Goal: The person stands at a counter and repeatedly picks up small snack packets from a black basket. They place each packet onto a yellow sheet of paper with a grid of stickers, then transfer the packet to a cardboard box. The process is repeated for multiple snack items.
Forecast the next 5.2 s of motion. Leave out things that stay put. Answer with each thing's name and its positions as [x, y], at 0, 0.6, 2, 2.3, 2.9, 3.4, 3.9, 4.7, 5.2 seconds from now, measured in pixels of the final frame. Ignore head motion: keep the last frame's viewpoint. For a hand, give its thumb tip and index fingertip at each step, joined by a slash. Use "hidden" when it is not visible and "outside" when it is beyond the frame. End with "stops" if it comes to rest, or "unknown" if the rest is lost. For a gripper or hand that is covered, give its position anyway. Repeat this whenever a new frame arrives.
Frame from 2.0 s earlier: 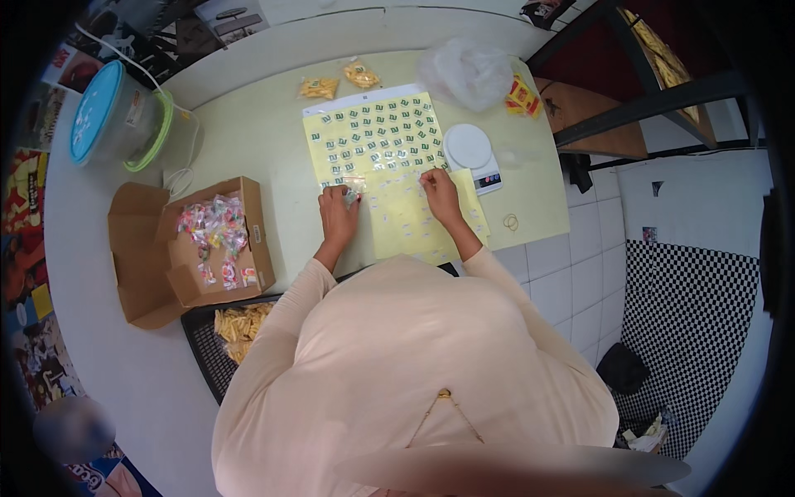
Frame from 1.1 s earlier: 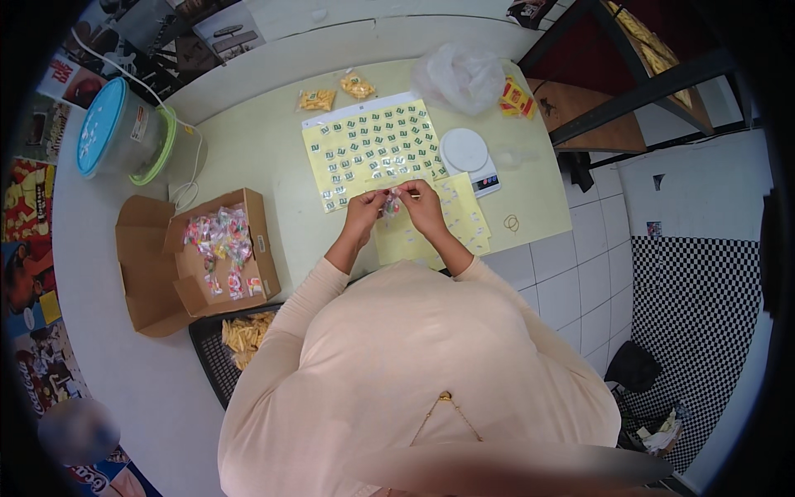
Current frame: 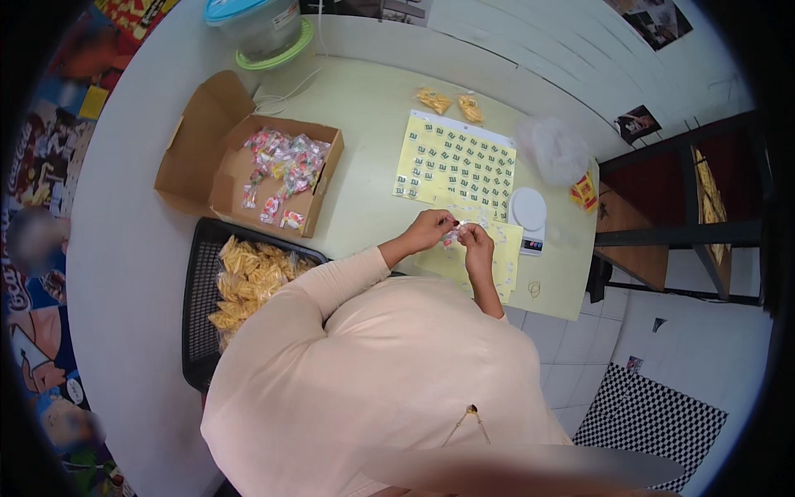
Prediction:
small colorful candy packet: [452, 236] [273, 160] hidden hidden hidden hidden hidden hidden hidden
yellow sheet with scattered white labels: [450, 248] [450, 248] [450, 248] [450, 248] [448, 236] [450, 224] [389, 223] stops
left hand: [451, 224]/[453, 227] [286, 160]/[277, 149] [357, 317]/[356, 309] [374, 319]/[374, 310] [369, 342]/[367, 333] [319, 329]/[318, 320] [252, 345]/[250, 340] [293, 363]/[286, 365] [268, 349]/[263, 348]
right hand: [463, 228]/[459, 229] [468, 241]/[463, 241] [486, 270]/[494, 260] [474, 257]/[485, 244] [479, 214]/[488, 192] [486, 189]/[487, 180] [430, 187]/[432, 178] [459, 216]/[462, 206] [453, 222]/[452, 212]

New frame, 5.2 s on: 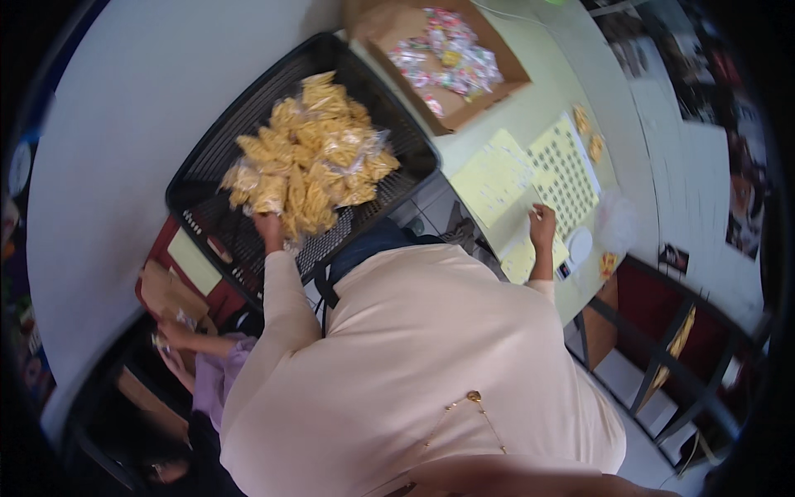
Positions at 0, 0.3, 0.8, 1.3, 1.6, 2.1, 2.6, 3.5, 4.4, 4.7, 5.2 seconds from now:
yellow sheet with scattered white labels: [527, 258] [527, 258] [527, 258] [527, 258] [528, 253] [532, 251] [552, 258] [498, 177] [504, 173] stops
white printed label sheet: [518, 236] [518, 236] [518, 236] [518, 236] [518, 236] [518, 236] [518, 236] [518, 236] [557, 248] [570, 238] [546, 243]
clear bag of yellow snack sticks: [267, 195] [250, 185] [227, 136] [484, 144] [470, 167] [447, 176] [421, 150] [408, 155] [470, 186] [467, 187] [462, 168]
left hand: [272, 206]/[265, 201] [251, 184]/[250, 186] [230, 148]/[225, 143] [513, 180]/[520, 161] [495, 199]/[504, 183] [468, 200]/[475, 180] [443, 175]/[447, 154] [430, 181]/[433, 158] [508, 203]/[507, 191] [507, 200]/[503, 191] [501, 178]/[498, 173]
right hand: [530, 212]/[534, 204] [531, 221]/[537, 217] [548, 255]/[553, 252] [546, 261]/[550, 261] [552, 250]/[556, 253] [560, 244]/[561, 244] [576, 250]/[578, 249] [527, 174]/[532, 174] [564, 256]/[568, 253] [579, 252]/[580, 249] [558, 255]/[563, 250]

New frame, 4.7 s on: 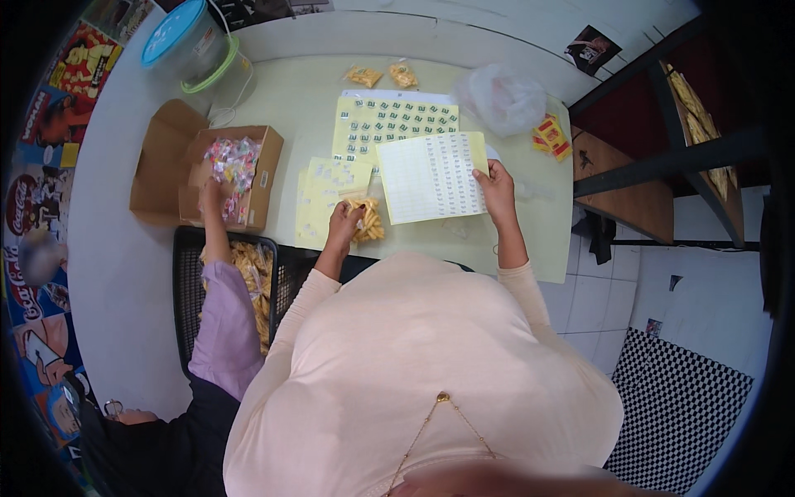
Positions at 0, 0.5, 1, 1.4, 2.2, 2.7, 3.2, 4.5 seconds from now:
white printed label sheet: [432, 178] [437, 200] [428, 216] stops
clear bag of yellow snack sticks: [365, 217] [344, 210] [359, 214] [352, 224] [242, 279] [264, 269] hidden hidden
left hand: [363, 208]/[359, 203] [333, 201]/[334, 198] [349, 205]/[344, 199] [338, 213]/[336, 209] [217, 299]/[220, 297] [259, 338]/[270, 354] [245, 304]/[253, 317] [290, 344]/[265, 345]
right hand: [476, 173]/[478, 167] [473, 193]/[476, 184] [439, 201]/[441, 189] [431, 218]/[431, 204] [437, 204]/[437, 191] [446, 204]/[447, 192] [451, 207]/[455, 195] [452, 210]/[454, 196]

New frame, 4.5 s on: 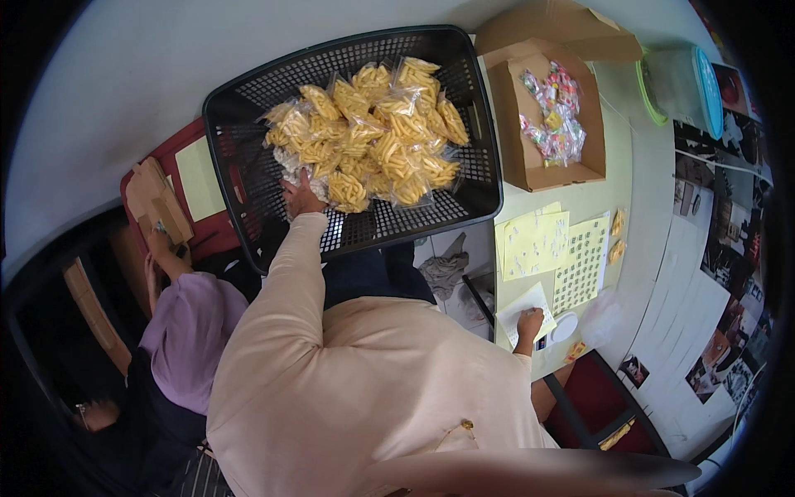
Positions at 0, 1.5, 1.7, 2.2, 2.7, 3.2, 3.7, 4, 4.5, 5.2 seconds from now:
bunch of small pale snack packets: [298, 173] [302, 197] [304, 199] [356, 186] [530, 231] [546, 219] [565, 195] [569, 191] [569, 198] [576, 202]
left hand: [324, 203]/[302, 172] [295, 197]/[282, 176] [294, 194]/[281, 171] [361, 173]/[350, 142] [522, 233]/[534, 210] [545, 222]/[550, 196] [566, 199]/[573, 179] [567, 190]/[579, 174] [573, 190]/[581, 187] [571, 252]/[572, 251]

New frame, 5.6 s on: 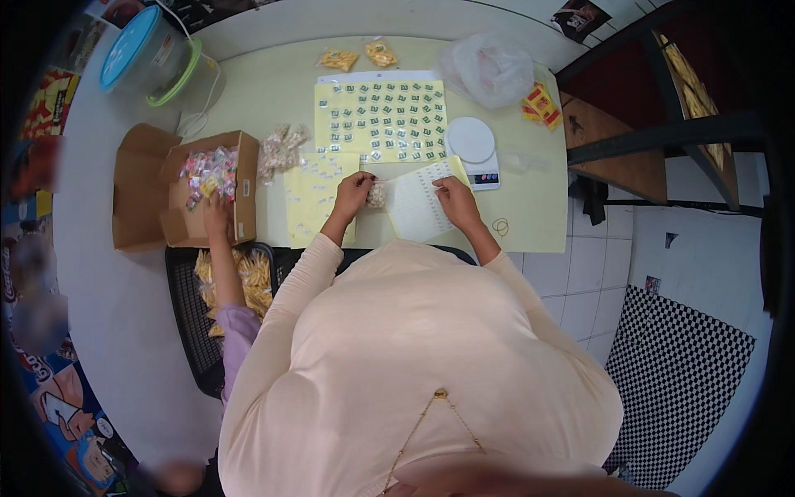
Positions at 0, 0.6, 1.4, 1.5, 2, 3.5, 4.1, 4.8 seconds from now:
single small pale snack packet: [376, 193] [394, 201] [388, 201] [388, 200] [386, 202] [380, 188] stops
left hand: [371, 180]/[374, 179] [386, 186]/[392, 185] [388, 198]/[388, 193] [387, 199]/[387, 194] [382, 200]/[381, 197] [325, 206]/[305, 189] [317, 204]/[297, 189] [308, 233]/[297, 220]
right hand: [440, 193]/[437, 185] [400, 204]/[400, 202] [393, 208]/[396, 202] [393, 208]/[396, 202] [391, 207]/[393, 200] [443, 171]/[447, 162] [406, 197]/[403, 191] [367, 179]/[371, 161]

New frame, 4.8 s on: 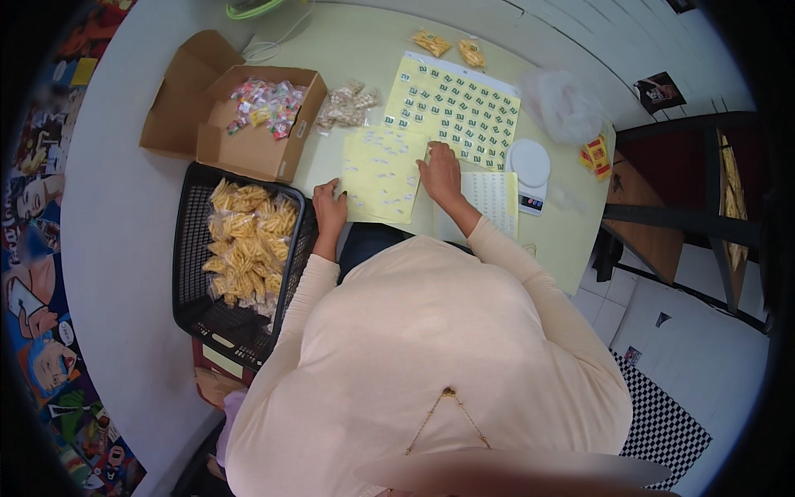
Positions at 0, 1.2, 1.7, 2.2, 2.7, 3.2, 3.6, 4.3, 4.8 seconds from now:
yellow sheet with scattered white labels: hidden [381, 178] [334, 174] [351, 180] [364, 184] [366, 184] [364, 183] [359, 178] [359, 178]
yellow sheet with scattered white labels: [381, 175] [459, 153] [426, 161] [375, 167] [315, 176] stops
left hand: [344, 196]/[336, 180] [363, 185]/[349, 177] [316, 191]/[310, 183] [334, 194]/[327, 186] [347, 194]/[340, 187] [349, 195]/[338, 189] [344, 190]/[329, 180] [408, 182]/[414, 172] [420, 177]/[429, 172]
right hand: [421, 163]/[431, 147] [506, 155]/[508, 155] [471, 148]/[474, 146] [399, 154]/[400, 143] [386, 167]/[387, 165] [388, 158]/[390, 158] [395, 150]/[397, 150] [421, 176]/[424, 170] [436, 171]/[440, 170]

